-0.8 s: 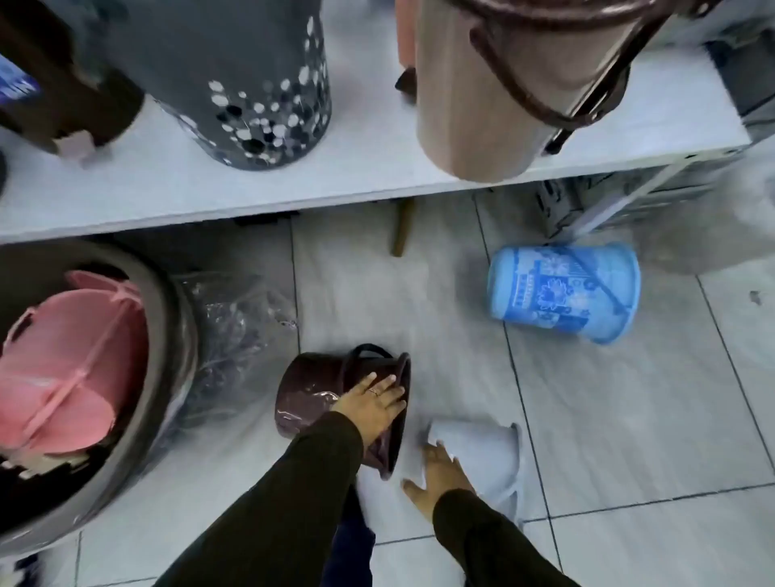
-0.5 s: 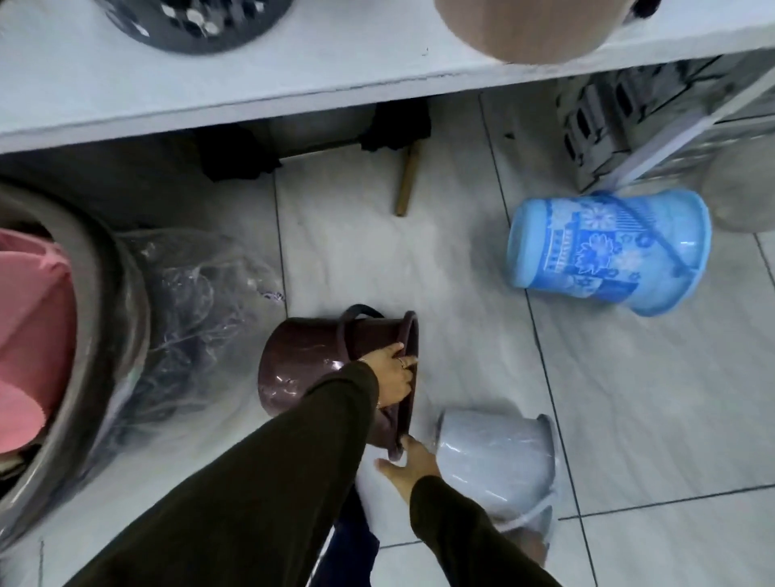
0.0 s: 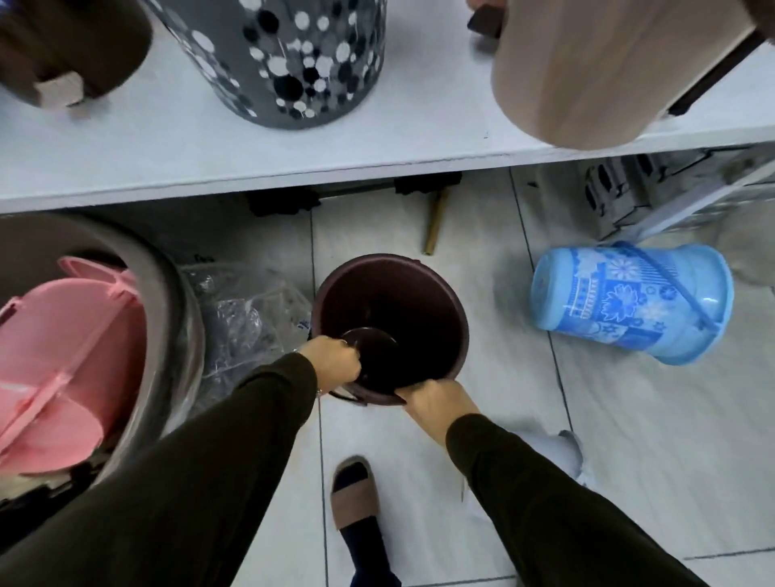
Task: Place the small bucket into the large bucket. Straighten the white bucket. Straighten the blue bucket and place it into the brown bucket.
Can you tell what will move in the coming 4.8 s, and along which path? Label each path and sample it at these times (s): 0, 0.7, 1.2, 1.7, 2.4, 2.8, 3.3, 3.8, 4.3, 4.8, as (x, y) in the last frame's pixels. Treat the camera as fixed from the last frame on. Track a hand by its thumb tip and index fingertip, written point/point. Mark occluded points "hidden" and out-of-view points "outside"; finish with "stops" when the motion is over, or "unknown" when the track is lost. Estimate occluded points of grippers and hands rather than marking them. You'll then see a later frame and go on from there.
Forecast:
dark brown bucket: (390, 329) (363, 335) stops
small white bucket: (545, 462) (545, 462) (561, 536) (554, 472) (525, 473) stops
blue floral bucket: (632, 300) (632, 300) (632, 300) (632, 300) (632, 300) (632, 300) (638, 291) (694, 292) (697, 299) (680, 305)
left hand: (342, 360)/(348, 365) (395, 414)/(437, 381) (578, 514)/(605, 503) (486, 516)/(492, 523) (572, 409)/(609, 377) (731, 297)/(751, 279) (739, 275)/(750, 276) (636, 310)/(629, 319) (638, 349)/(598, 311) (661, 345)/(621, 351)
right hand: (415, 405)/(405, 395) (509, 443)/(540, 398) (568, 566)/(570, 560) outside/(568, 571) (699, 466)/(726, 413) (762, 359)/outside (727, 314)/(718, 319) (685, 372)/(690, 347) (707, 345)/(745, 319) (739, 364)/(749, 339)

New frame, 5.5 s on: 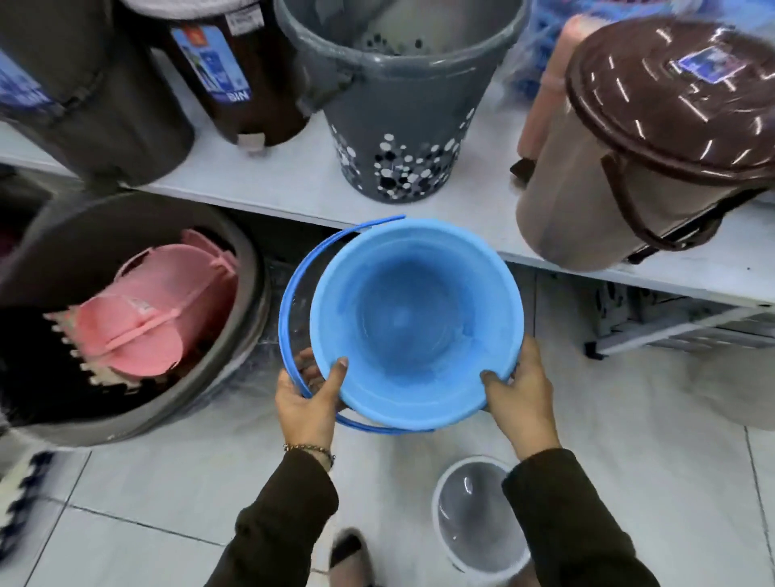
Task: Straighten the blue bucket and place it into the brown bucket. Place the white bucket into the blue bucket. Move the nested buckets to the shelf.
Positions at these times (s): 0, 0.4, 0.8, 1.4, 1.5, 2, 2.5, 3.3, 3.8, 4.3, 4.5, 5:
dark brown bucket: (377, 351) (377, 351) (377, 351) (377, 351) (377, 351) hidden hidden (360, 363) (345, 375) (258, 273) outside outside
small white bucket: (481, 518) (481, 518) (481, 518) (489, 520) (502, 525) (468, 405) (376, 361) (378, 374) (362, 420) outside hidden hidden
blue floral bucket: (417, 323) (380, 352) (378, 366) (378, 366) (378, 366) (378, 366) (378, 366) (380, 364) (365, 396) (247, 403) hidden hidden
left hand: (340, 362)/(318, 354) (327, 394)/(313, 378) (353, 440)/(322, 427) (468, 557)/(459, 549) (472, 560)/(467, 551) (428, 459)/(421, 444) (355, 394)/(333, 390) (347, 398)/(334, 396) (300, 463)/(282, 448) unknown
right hand: (485, 373)/(497, 332) (427, 381)/(439, 360) (454, 443)/(478, 423) (522, 561)/(550, 533) (532, 563)/(567, 536) (524, 445)/(569, 402) (412, 384)/(441, 354) (406, 401)/(425, 387) (420, 475)/(444, 449) outside unknown

